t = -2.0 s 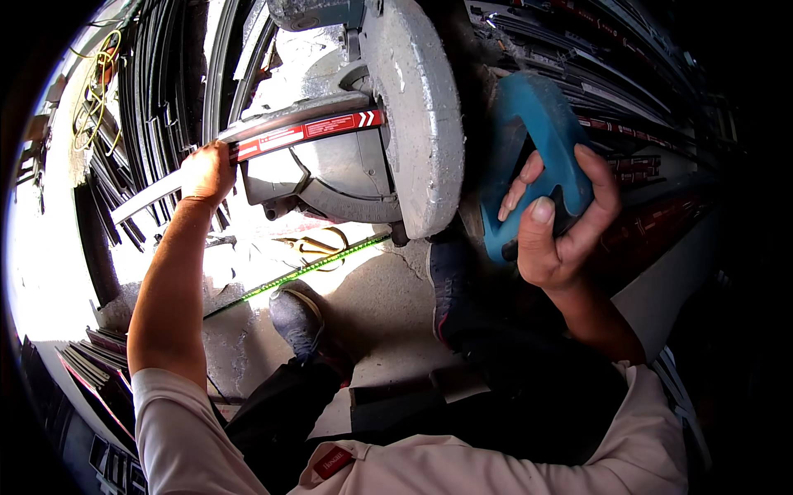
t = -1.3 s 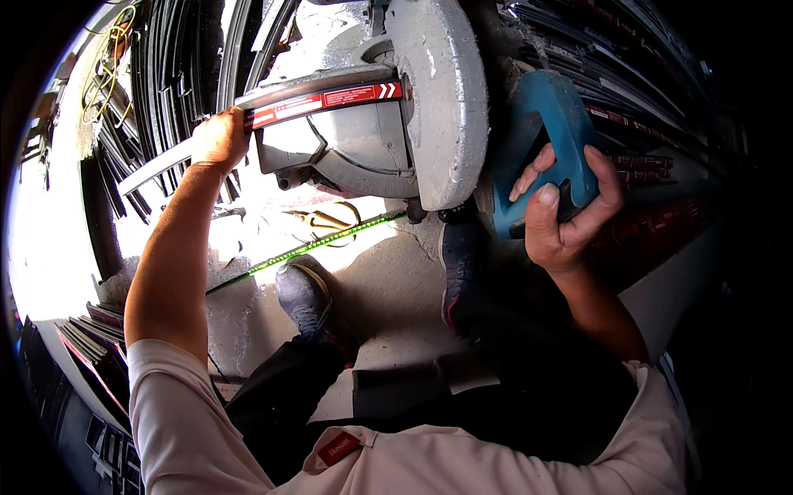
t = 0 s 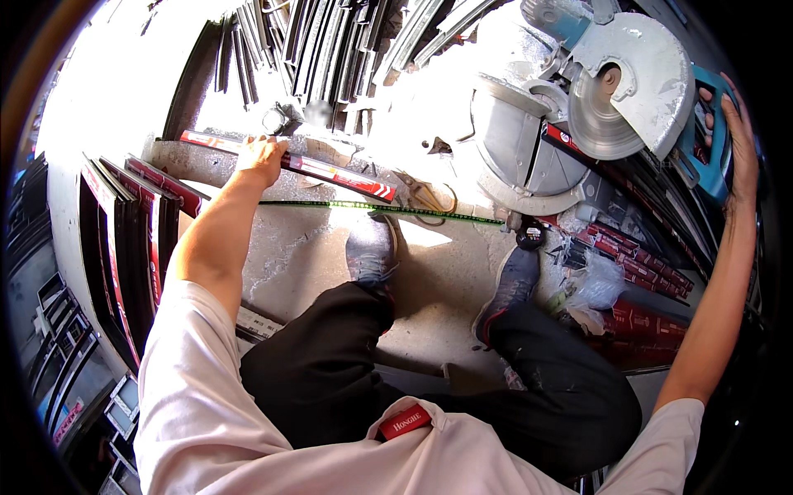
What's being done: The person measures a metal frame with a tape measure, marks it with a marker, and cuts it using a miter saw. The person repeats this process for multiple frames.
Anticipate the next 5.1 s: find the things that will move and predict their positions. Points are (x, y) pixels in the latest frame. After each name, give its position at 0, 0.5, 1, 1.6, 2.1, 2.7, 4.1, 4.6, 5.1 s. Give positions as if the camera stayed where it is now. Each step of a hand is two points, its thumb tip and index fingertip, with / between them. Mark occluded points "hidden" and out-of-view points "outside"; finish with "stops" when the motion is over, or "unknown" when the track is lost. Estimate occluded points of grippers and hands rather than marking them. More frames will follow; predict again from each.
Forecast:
miter saw head with blue handle: (638, 84) (640, 78) (645, 71) (642, 57) (624, 28) stops
black tape measure with green blade: (530, 233) (530, 233) (530, 233) (530, 233) (530, 233) (533, 240) (578, 313) (580, 372) (538, 374)
metal window frame with red film: (149, 235) (149, 235) (149, 235) (149, 235) (149, 235) (149, 235) (163, 296) (170, 294) (173, 293)
left hand: (274, 156)/(280, 155) (265, 166)/(270, 153) (306, 198)/(302, 183) (301, 264)/(295, 258) (305, 282)/(302, 278) (312, 288)/(306, 280) (179, 299)/(156, 296) (184, 304)/(171, 308) (185, 311)/(172, 312)

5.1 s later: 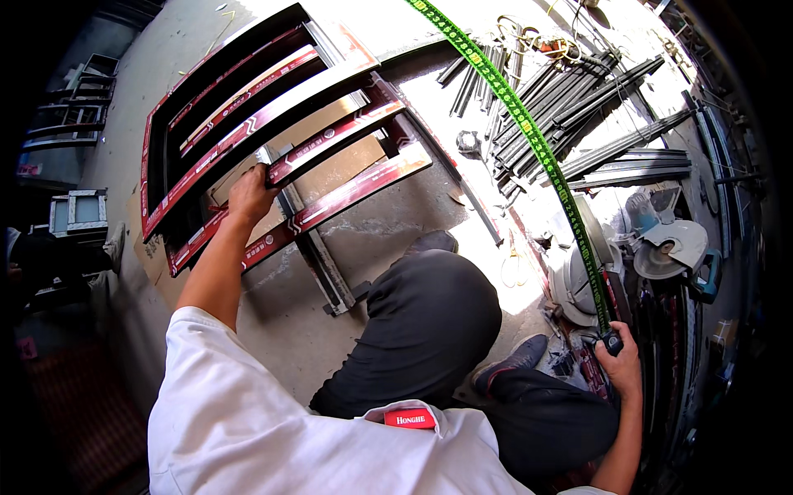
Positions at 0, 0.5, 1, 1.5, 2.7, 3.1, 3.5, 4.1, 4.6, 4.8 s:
black tape measure with green blade: (612, 343) (612, 326) (602, 302) (578, 259) (456, 118) (442, 115) (436, 111) (428, 106) stops
metal window frame with red film: (287, 165) (295, 189) (301, 200) (314, 215) stops
left hand: (277, 188)/(264, 177) (284, 206)/(272, 189) (293, 212)/(275, 197) (283, 217)/(275, 210) (267, 199)/(262, 196) (265, 198)/(260, 196) (259, 200)/(256, 196) (249, 203)/(248, 201) stops
right hand: (601, 345)/(610, 325) (601, 330)/(610, 311) (593, 311)/(600, 289) (579, 269)/(581, 243) (469, 126)/(458, 103) (453, 123)/(443, 101) (448, 125)/(435, 99) (436, 119)/(425, 96) stops

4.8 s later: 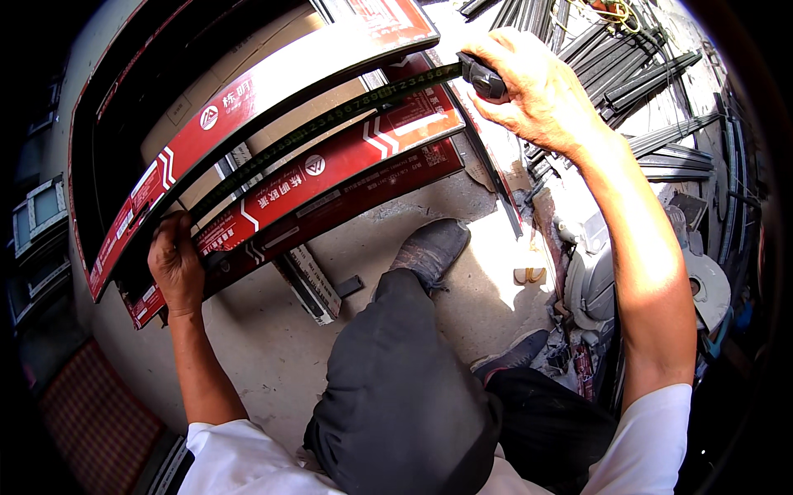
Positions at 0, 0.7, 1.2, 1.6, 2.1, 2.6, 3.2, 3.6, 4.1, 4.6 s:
black tape measure with green blade: (482, 77) (483, 80) (483, 78) (482, 79) (481, 79) (481, 80) (481, 81) (484, 85) (591, 208) (608, 353)
left hand: (185, 221)/(185, 216) (185, 220)/(185, 214) (185, 219)/(185, 213) (184, 219)/(186, 214) (184, 219)/(186, 214) (184, 220)/(184, 213) (184, 218)/(185, 212) (182, 222)/(184, 217) (212, 232)/(212, 230) (432, 251)/(436, 255)
right hand: (482, 89)/(465, 44) (485, 92)/(469, 48) (484, 92)/(469, 49) (483, 92)/(468, 47) (480, 93)/(464, 47) (480, 94)/(465, 48) (478, 93)/(468, 48) (478, 99)/(472, 56) (579, 220)/(593, 176) (582, 350)/(597, 326)

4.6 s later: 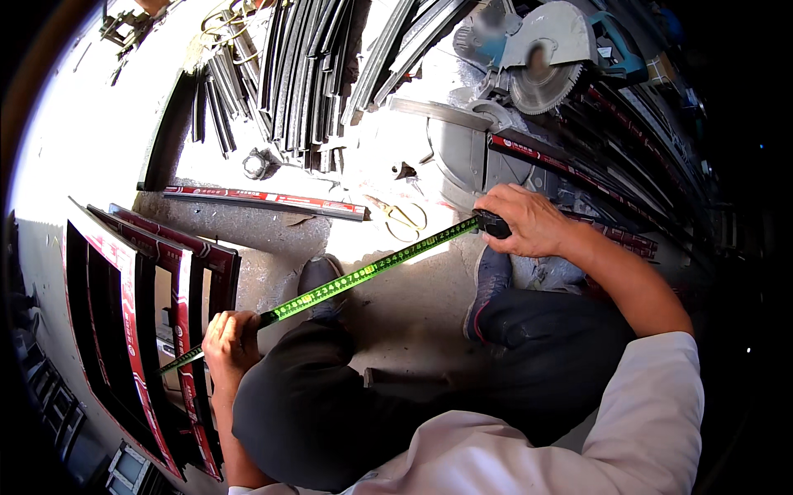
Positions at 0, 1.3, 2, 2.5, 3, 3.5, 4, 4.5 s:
long metal profile with red film: (595, 183) (595, 183) (595, 183) (595, 183) (595, 183) (585, 175) (583, 178) (576, 171)
black tape measure with green blade: (492, 224) (508, 250) (506, 245) (502, 241) (510, 235) stops
left hand: (251, 318)/(249, 320) (354, 230)/(347, 225) (344, 240)/(335, 236) (346, 233)/(337, 229) (356, 225)/(347, 222) (410, 221)/(402, 221) (477, 180)/(461, 185) (484, 182)/(464, 159)
right hand: (490, 240)/(479, 207) (494, 262)/(497, 244) (495, 251)/(500, 234) (499, 240)/(504, 225) (567, 180)/(561, 186) (561, 168)/(556, 175) (567, 177)/(564, 180) (567, 189)/(564, 188)

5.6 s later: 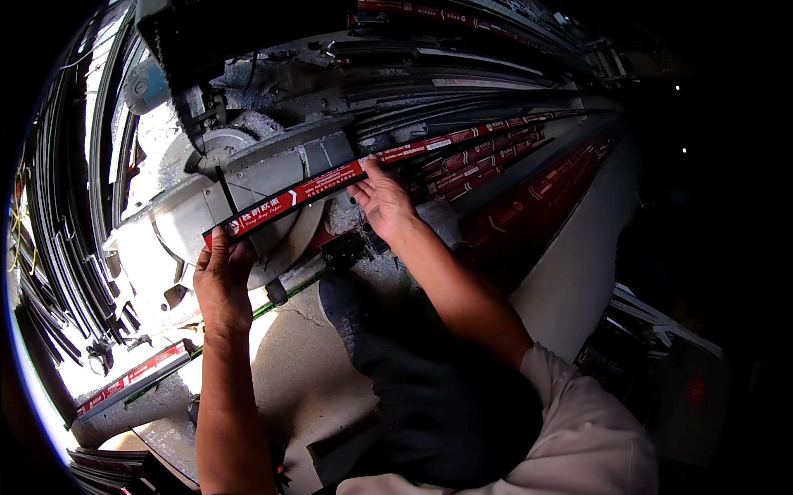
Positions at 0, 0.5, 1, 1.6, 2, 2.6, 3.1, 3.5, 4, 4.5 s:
long metal profile with red film: (403, 152) (401, 150) (327, 175) (314, 186) (307, 189) (309, 188) (309, 188) (292, 198) (256, 218) (237, 236)
black tape measure with green blade: (342, 251) (342, 251) (342, 251) (342, 251) (342, 251) (341, 251) (353, 261) (361, 268) (349, 208) (336, 185)
left hand: (216, 230)/(229, 233) (156, 263)/(165, 254) (92, 320)/(97, 314) (78, 343)/(82, 339) (79, 344)/(84, 342) (80, 342)/(87, 343) (81, 338)/(65, 343) (93, 326)/(90, 315) (115, 301)/(114, 297) (135, 290)/(126, 291)
right hand: (368, 154)/(367, 161) (362, 149)/(355, 151) (400, 136)/(392, 142) (353, 225)/(356, 218) (345, 264)/(340, 235) (338, 262)/(339, 228) (348, 270)/(348, 244) (358, 274)/(358, 249) (347, 211)/(342, 185) (359, 171)/(357, 148)

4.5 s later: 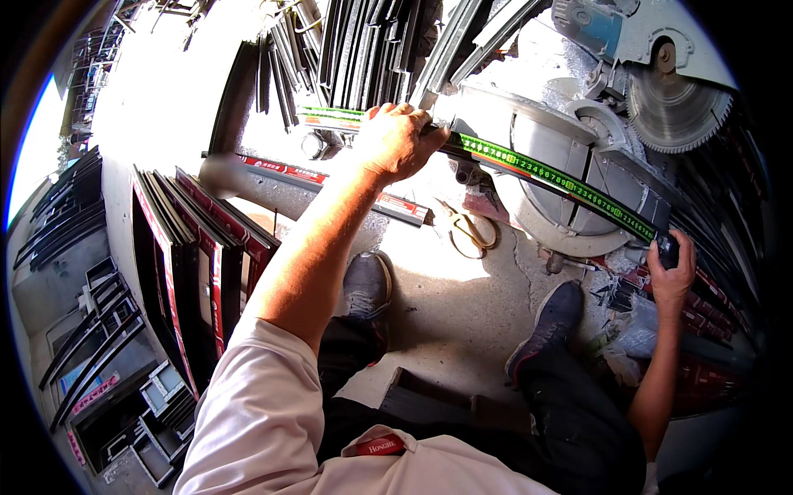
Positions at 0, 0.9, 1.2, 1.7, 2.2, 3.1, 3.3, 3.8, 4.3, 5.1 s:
long metal profile with red film: (595, 205) (597, 210) (605, 210) (601, 215) (597, 210) (597, 195) (595, 195) (595, 193) (576, 186) (577, 186)
black tape measure with green blade: (667, 249) (672, 247) (674, 244) (672, 248) (671, 248) (636, 226) (636, 226) (633, 223) stops
left hand: (445, 136)/(426, 127) (428, 152)/(427, 126) (421, 150)/(422, 130) (412, 147)/(417, 125) (409, 145)/(416, 124) (361, 133)/(365, 111) (360, 133)/(365, 112) (358, 132)/(367, 105) stops
right hand: (660, 244)/(673, 229) (666, 244)/(678, 228) (664, 240)/(677, 226) (659, 244)/(673, 230) (659, 246)/(672, 232) (626, 227)/(642, 212) (626, 227)/(642, 212) (624, 226)/(634, 208) (624, 226)/(623, 201) (622, 230)/(613, 212)

